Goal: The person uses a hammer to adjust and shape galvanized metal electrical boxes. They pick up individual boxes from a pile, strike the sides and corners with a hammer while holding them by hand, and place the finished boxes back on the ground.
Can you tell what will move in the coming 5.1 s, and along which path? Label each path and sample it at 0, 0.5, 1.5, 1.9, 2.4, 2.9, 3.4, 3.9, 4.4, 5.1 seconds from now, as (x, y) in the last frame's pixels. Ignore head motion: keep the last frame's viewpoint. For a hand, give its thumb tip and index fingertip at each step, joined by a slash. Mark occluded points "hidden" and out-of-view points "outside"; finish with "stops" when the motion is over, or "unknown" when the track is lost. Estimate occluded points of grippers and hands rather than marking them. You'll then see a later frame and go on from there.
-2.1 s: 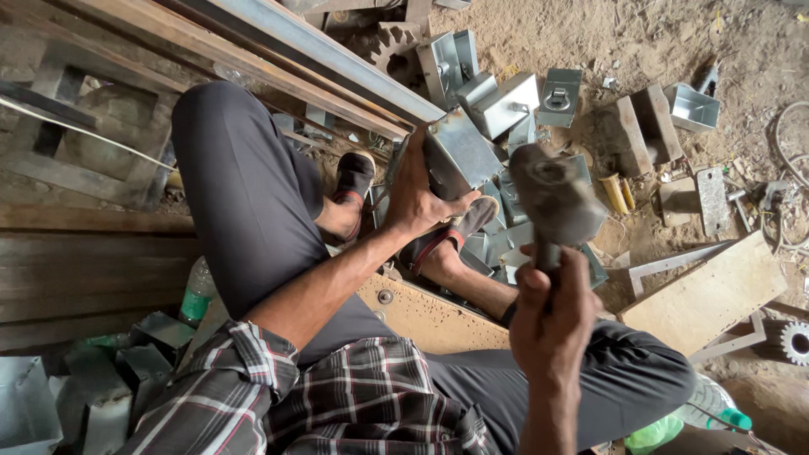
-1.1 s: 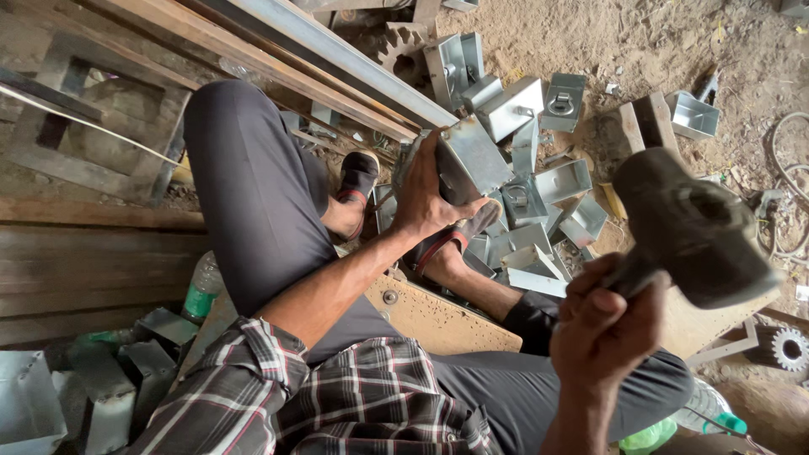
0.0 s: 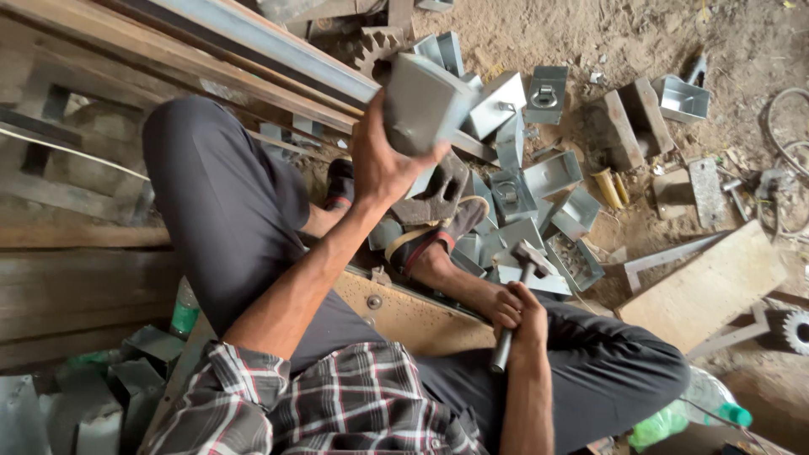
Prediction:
galvanized metal box with small loop: (426, 106) (338, 114) (348, 110) (350, 109) (357, 109) (365, 114) (419, 130) (449, 134) (443, 147) (431, 149)
left hand: (446, 147)/(393, 86) (307, 101)/(332, 98) (315, 97)/(339, 96) (324, 95)/(339, 100) (339, 92)/(360, 101) (357, 95)/(360, 109) (435, 142)/(394, 101) (456, 184)/(423, 98) (447, 191)/(435, 103) (431, 192)/(452, 128)

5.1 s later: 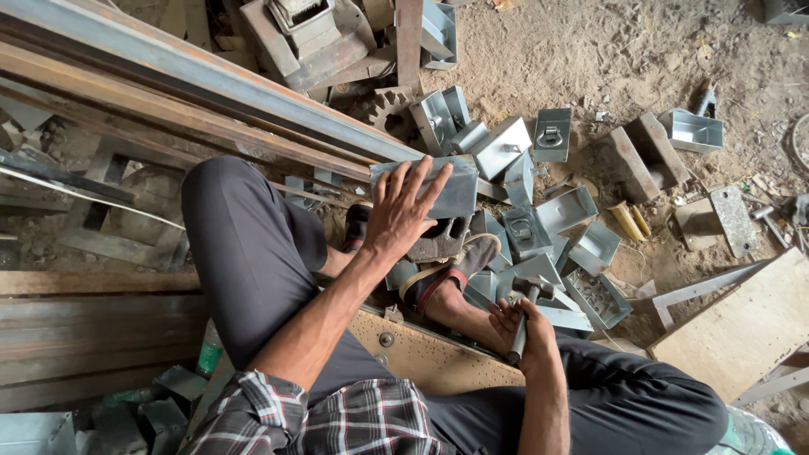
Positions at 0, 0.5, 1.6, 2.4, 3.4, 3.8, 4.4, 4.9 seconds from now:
galvanized metal box with small loop: (430, 187) (428, 197) (435, 200) (432, 197) (435, 198) (435, 197) (426, 213) (430, 190)
steel hammer: (526, 316) (525, 312) (513, 302) (512, 282) (494, 217) (498, 190) (517, 313) (518, 309)
left hand: (434, 227)/(446, 168) (442, 217)/(437, 167) (441, 224)/(434, 175) (447, 221)/(426, 165) (444, 219)/(426, 172) (445, 220)/(427, 172) (441, 202)/(430, 198) (422, 199)/(427, 194)
right hand: (526, 299)/(516, 306) (520, 299)/(518, 306) (507, 291)/(501, 305) (504, 279)/(498, 286) (485, 226)/(479, 236) (491, 204)/(479, 217) (523, 308)/(506, 310) (518, 305)/(504, 304)

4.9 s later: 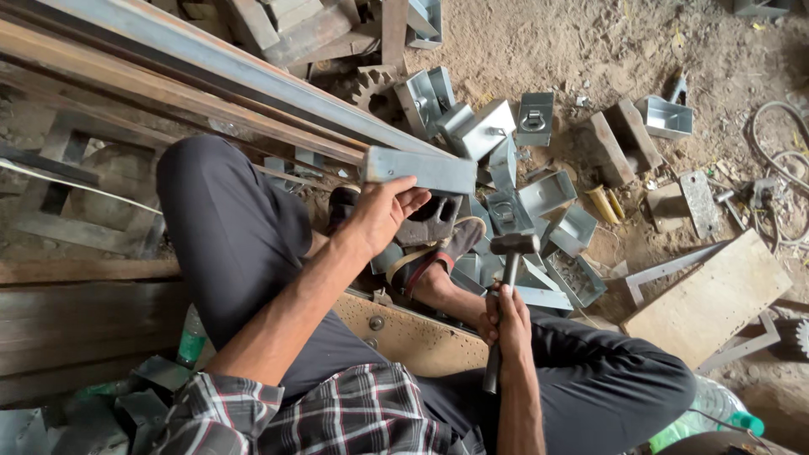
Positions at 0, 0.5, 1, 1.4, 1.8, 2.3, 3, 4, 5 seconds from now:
galvanized metal box with small loop: (420, 172) (418, 180) (421, 177) (429, 186) (433, 185) (435, 182) (432, 178) (436, 185) (427, 193)
steel hammer: (506, 291) (510, 291) (506, 279) (509, 237) (495, 240) (508, 249) (504, 264) (511, 288) (540, 297)
left hand: (412, 180)/(417, 176) (410, 182)/(430, 206) (428, 194)/(412, 144) (430, 208)/(403, 161) (438, 205)/(405, 176) (425, 179)/(414, 169) (411, 173)/(411, 162) (442, 197)/(432, 171) (425, 205)/(423, 186)
right hand: (506, 287)/(492, 286) (503, 281)/(497, 293) (517, 282)/(494, 279) (494, 245)/(490, 249) (484, 250)/(482, 257) (498, 257)/(492, 261) (501, 264)/(489, 275) (520, 283)/(498, 285) (551, 291)/(530, 287)

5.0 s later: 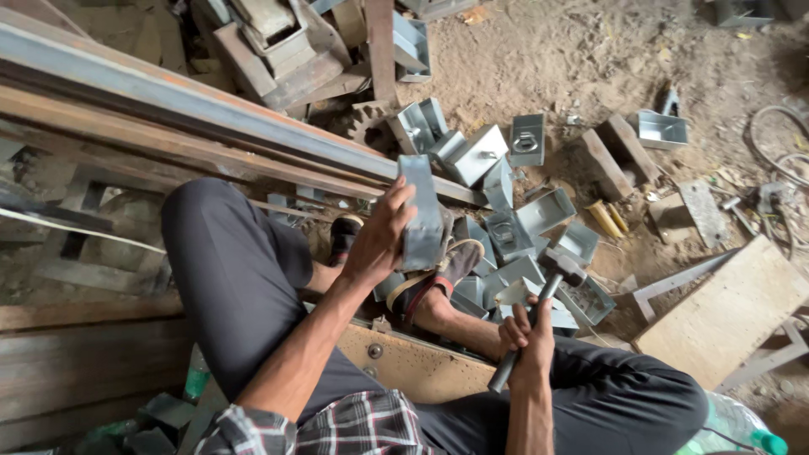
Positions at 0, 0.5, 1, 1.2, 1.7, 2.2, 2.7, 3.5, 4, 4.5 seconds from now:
galvanized metal box with small loop: (418, 212) (415, 224) (407, 203) (409, 206) (409, 214) (410, 214) (409, 218) (422, 249) (393, 208) (382, 207)
steel hammer: (540, 307) (538, 304) (518, 293) (508, 286) (453, 289) (448, 267) (437, 264) (508, 325) (494, 317) (494, 322)
left hand: (418, 224)/(413, 206) (390, 253)/(415, 242) (431, 232)/(382, 176) (412, 240)/(390, 169) (410, 251)/(398, 172) (416, 252)/(401, 175) (418, 254)/(400, 179) (438, 254)/(396, 209) (354, 184)/(422, 181) (332, 193)/(410, 155)
right hand: (551, 301)/(530, 298) (548, 300)/(528, 298) (527, 294)/(504, 290) (503, 292)/(496, 277) (445, 306)/(452, 263) (444, 288)/(446, 245) (434, 286)/(435, 243) (512, 317)/(521, 299) (493, 313)/(504, 297) (484, 314)/(499, 299)

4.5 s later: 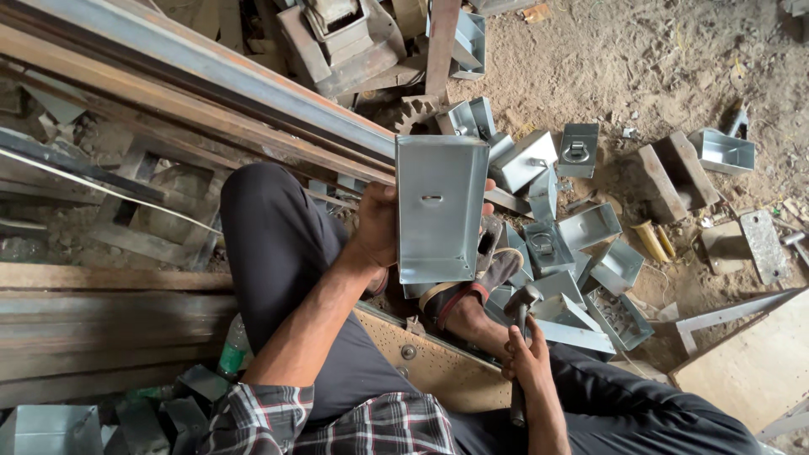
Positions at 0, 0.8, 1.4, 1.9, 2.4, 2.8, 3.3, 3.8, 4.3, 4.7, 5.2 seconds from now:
galvanized metal box with small loop: (439, 209) (433, 209) (431, 197) (466, 216) (473, 217) (474, 215) (471, 216) (470, 215) (471, 213) (466, 210) (415, 135)
steel hammer: (521, 339) (522, 336) (524, 336) (520, 341) (523, 329) (551, 257) (516, 244) (516, 224) (516, 230) (495, 259) (581, 323)
left hand: (393, 188)/(473, 160) (381, 191)/(468, 161) (382, 165)/(470, 156) (474, 225)/(438, 160) (478, 260)/(447, 174) (475, 254)/(445, 191) (476, 253)/(443, 192) (476, 253)/(441, 188) (475, 249)/(441, 187) (473, 246)/(442, 198) (428, 158)/(404, 150)
right hand: (512, 329)/(528, 315) (512, 327)/(529, 314) (512, 325)/(529, 312) (509, 328)/(525, 315) (518, 320)/(531, 301) (542, 273)/(571, 229) (514, 257)/(537, 214) (516, 239)/(537, 190) (519, 245)/(535, 196) (493, 264)/(510, 221) (586, 303)/(578, 305)

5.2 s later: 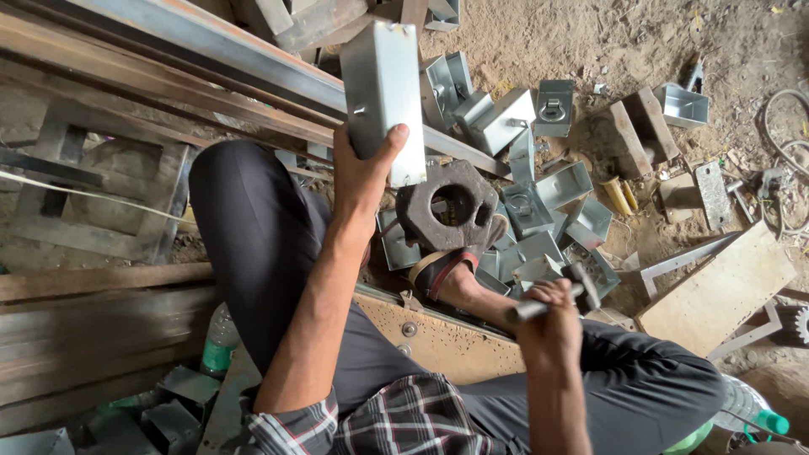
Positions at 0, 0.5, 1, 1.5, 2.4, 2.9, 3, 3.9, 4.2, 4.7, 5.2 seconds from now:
galvanized metal box with small loop: (383, 106) (396, 116) (441, 158) (413, 204) (420, 177) stops
steel hammer: (562, 297) (506, 288) (512, 321) (503, 309) (504, 290) (494, 212) (469, 203) (451, 192) (450, 189) (465, 188) (463, 201)
left hand: (402, 135)/(371, 124) (405, 141)/(385, 133) (435, 208)/(403, 145) (402, 172)/(444, 172) (431, 230)/(381, 153) (434, 226)/(384, 155) (434, 225)/(382, 154) (439, 222)/(386, 156) (441, 223)/(386, 157) (438, 220)/(385, 153) (433, 222)/(381, 155)
right hand: (566, 276)/(559, 280) (505, 268)/(505, 272) (511, 296)/(500, 300) (504, 294)/(492, 296) (500, 290)/(500, 265) (488, 231)/(507, 182) (469, 226)/(482, 179) (445, 210)/(449, 162) (449, 211)/(452, 161) (458, 211)/(471, 162) (455, 221)/(465, 173)

